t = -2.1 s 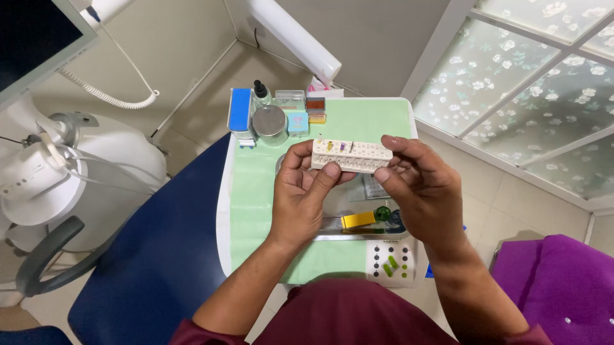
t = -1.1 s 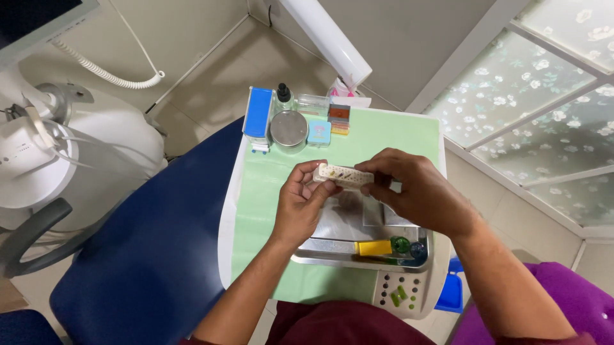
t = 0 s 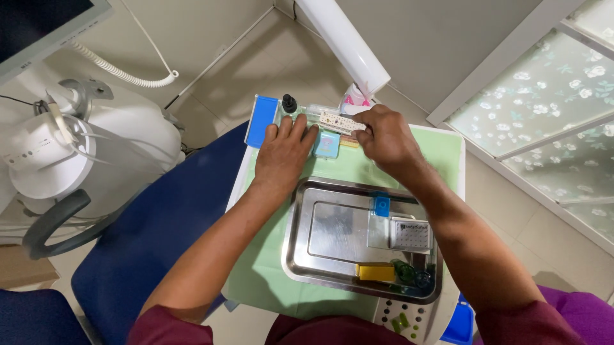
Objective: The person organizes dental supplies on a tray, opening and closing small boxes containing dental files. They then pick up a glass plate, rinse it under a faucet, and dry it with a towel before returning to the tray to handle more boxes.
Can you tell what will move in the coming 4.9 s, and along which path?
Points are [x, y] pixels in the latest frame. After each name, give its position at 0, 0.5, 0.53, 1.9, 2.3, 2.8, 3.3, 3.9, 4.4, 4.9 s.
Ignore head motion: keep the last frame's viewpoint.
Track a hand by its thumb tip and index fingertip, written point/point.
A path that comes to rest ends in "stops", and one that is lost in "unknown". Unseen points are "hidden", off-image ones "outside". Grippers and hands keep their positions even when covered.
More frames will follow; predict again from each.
long white bur holder: [340, 123] [327, 121] [326, 121] [316, 127] stops
gray and reddish-brown box: hidden hidden hidden hidden [346, 123] [351, 128] [348, 120] [355, 128] [359, 132] [351, 128]
left hand: [300, 149]/[312, 126] [304, 155]/[316, 135] [303, 156]/[316, 136] [289, 177]/[307, 145] [296, 177]/[307, 145] [299, 180]/[308, 145] [302, 181]/[309, 145] [297, 177]/[308, 144] stops
right hand: [359, 132]/[355, 118] [341, 129]/[340, 117] [341, 129]/[339, 117] [335, 129]/[335, 126] [345, 151]/[347, 121] [351, 151]/[350, 131] [336, 124]/[335, 104] [362, 157]/[354, 113] [367, 148]/[365, 117] [345, 131]/[346, 113]

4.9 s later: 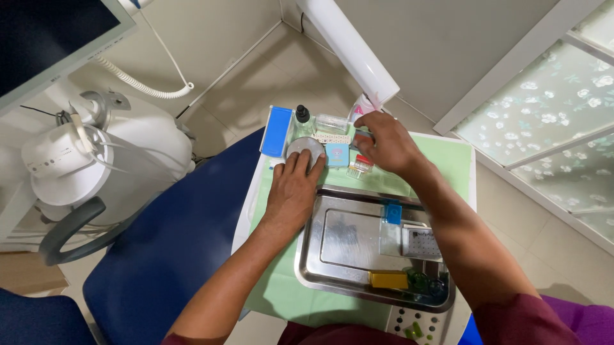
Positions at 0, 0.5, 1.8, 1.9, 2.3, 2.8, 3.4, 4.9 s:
left hand: [309, 185]/[322, 155] [310, 187]/[322, 156] [308, 187]/[322, 156] [309, 188]/[321, 157] [309, 187]/[322, 157] [332, 183]/[332, 159] [337, 165]/[339, 154] [340, 174]/[342, 166]
right hand: [359, 142]/[359, 125] [344, 133]/[341, 115] [355, 148]/[356, 137] [357, 148]/[356, 137] [354, 146]/[356, 134] [374, 151]/[371, 139] [375, 155]/[371, 139] [366, 157]/[367, 136]

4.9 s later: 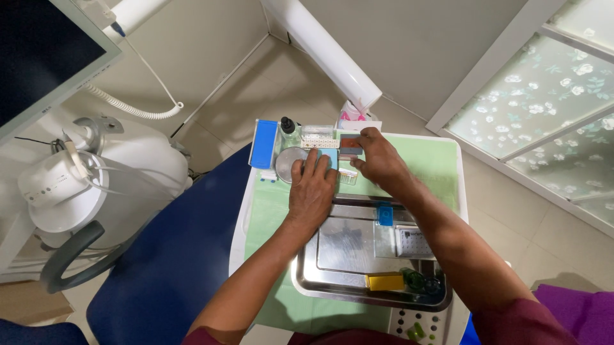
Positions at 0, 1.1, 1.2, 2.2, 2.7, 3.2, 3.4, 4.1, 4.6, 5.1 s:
small clear bur case with yellow base: [347, 176] [347, 176] [347, 176] [347, 176] [350, 178] [349, 173] [348, 171] [345, 162] stops
left hand: [327, 181]/[328, 173] [327, 179]/[336, 164] [328, 180]/[336, 165] [326, 182]/[337, 166] [328, 179]/[335, 165] [325, 184]/[331, 169] [324, 184]/[330, 172] [326, 175]/[328, 169] [324, 175]/[329, 167] [340, 188]/[342, 170]
right hand: [351, 163]/[351, 142] [363, 156]/[357, 139] [364, 156]/[357, 139] [351, 157]/[351, 150] [349, 189]/[346, 174] [353, 171]/[351, 165] [351, 168]/[350, 163] [364, 166]/[365, 164] [377, 223]/[378, 207] [377, 226]/[377, 205]

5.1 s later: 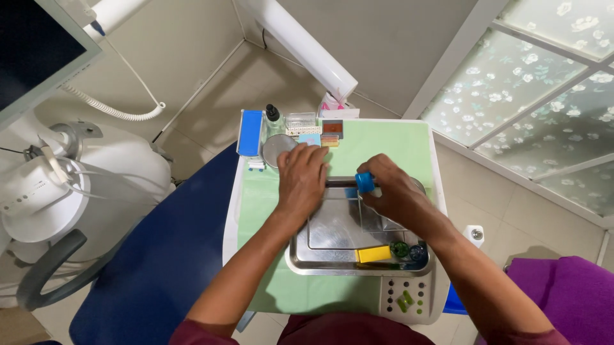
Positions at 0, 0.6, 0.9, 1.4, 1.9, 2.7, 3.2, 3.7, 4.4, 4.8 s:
small bright blue box: [365, 182] [356, 187] [353, 186] [343, 187] [349, 149] [346, 132] stops
pale lavender bur box base with burs: [394, 222] hidden hidden hidden hidden hidden hidden [393, 205] [387, 201] [385, 196]
clear Microdont box lid: [394, 221] hidden hidden hidden hidden hidden hidden [392, 203] [387, 199] [384, 193]
left hand: [325, 165]/[326, 148] [354, 194]/[351, 173] [357, 200]/[347, 174] [332, 187]/[349, 193] [320, 206]/[327, 199] [315, 209]/[321, 200] [334, 210]/[331, 196] [381, 225]/[377, 190] [378, 221]/[374, 188] [383, 222]/[370, 186]
right hand: [362, 198]/[360, 177] [356, 212]/[359, 175] [353, 209]/[356, 175] [344, 207]/[338, 175] [350, 156]/[353, 138] [350, 142]/[350, 125] [374, 153]/[374, 136] [410, 233]/[402, 192] [401, 228]/[396, 193] [400, 218]/[400, 187]

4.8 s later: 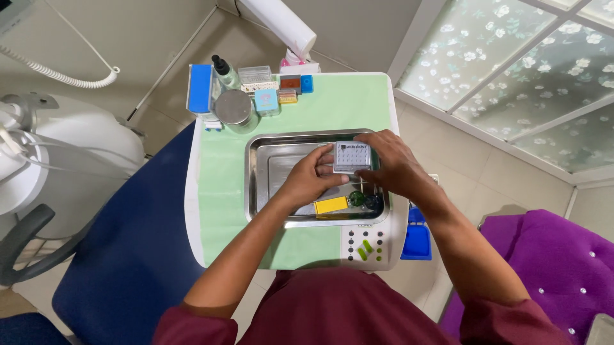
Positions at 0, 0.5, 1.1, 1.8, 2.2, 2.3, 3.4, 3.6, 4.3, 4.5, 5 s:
pale lavender bur box base with burs: [352, 158] [349, 160] [345, 160] [335, 166] [326, 170] [327, 171] [274, 143] [271, 138] [302, 131] [310, 131] [334, 186]
clear Microdont box lid: [352, 155] [349, 158] [345, 159] [334, 163] [325, 167] [324, 169] [346, 163] [349, 167] [350, 177] stops
small white paper card: hidden hidden [313, 173] hidden hidden hidden [288, 191] [288, 191] [288, 191] [288, 191] hidden
left hand: [345, 180]/[333, 146] [341, 179]/[339, 148] [313, 193]/[301, 156] [332, 202]/[317, 127] [324, 199]/[312, 137] [323, 199]/[311, 139] [287, 168]/[248, 118] [289, 164]/[243, 114] [329, 150]/[267, 107] [337, 145]/[278, 114] [371, 210]/[297, 169]
right hand: [360, 174]/[358, 142] [357, 182]/[351, 144] [352, 185]/[350, 142] [348, 198]/[340, 138] [335, 197]/[334, 146] [335, 197]/[333, 146] [354, 175]/[361, 145] [354, 178]/[359, 147] [339, 132]/[326, 113] [342, 128]/[331, 110] [375, 187]/[371, 163]

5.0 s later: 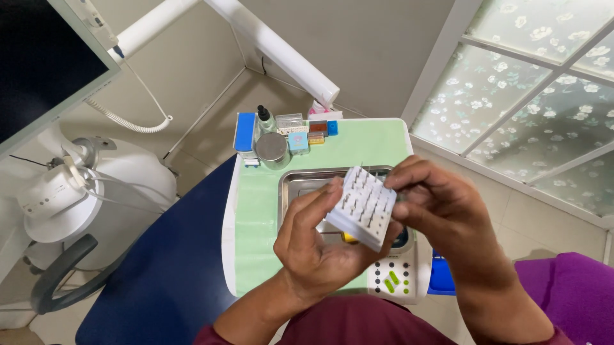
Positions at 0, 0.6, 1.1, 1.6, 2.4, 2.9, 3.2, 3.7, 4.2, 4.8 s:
pale lavender bur box base with burs: [363, 207] [361, 218] [345, 203] [344, 203] [344, 204] [350, 205] [349, 205] [331, 196] [323, 191] [331, 187]
clear Microdont box lid: [375, 200] [375, 200] [375, 200] [375, 200] [375, 200] [375, 200] [375, 200] [375, 200] [374, 196] [388, 149]
left hand: [395, 227]/[336, 189] [358, 254]/[340, 183] [334, 231]/[332, 147] [333, 231]/[332, 149] [333, 231]/[328, 151] [347, 239]/[332, 165] [348, 238]/[336, 180] [332, 227]/[302, 156] [325, 217]/[300, 171] [332, 213]/[310, 167]
right hand: [397, 209]/[392, 189] [384, 271]/[396, 203] [356, 245]/[391, 208] [356, 247]/[388, 216] [356, 243]/[380, 210] [366, 242]/[382, 200] [366, 242]/[380, 199] [386, 216]/[394, 165] [379, 208]/[379, 180] [399, 175]/[397, 141]

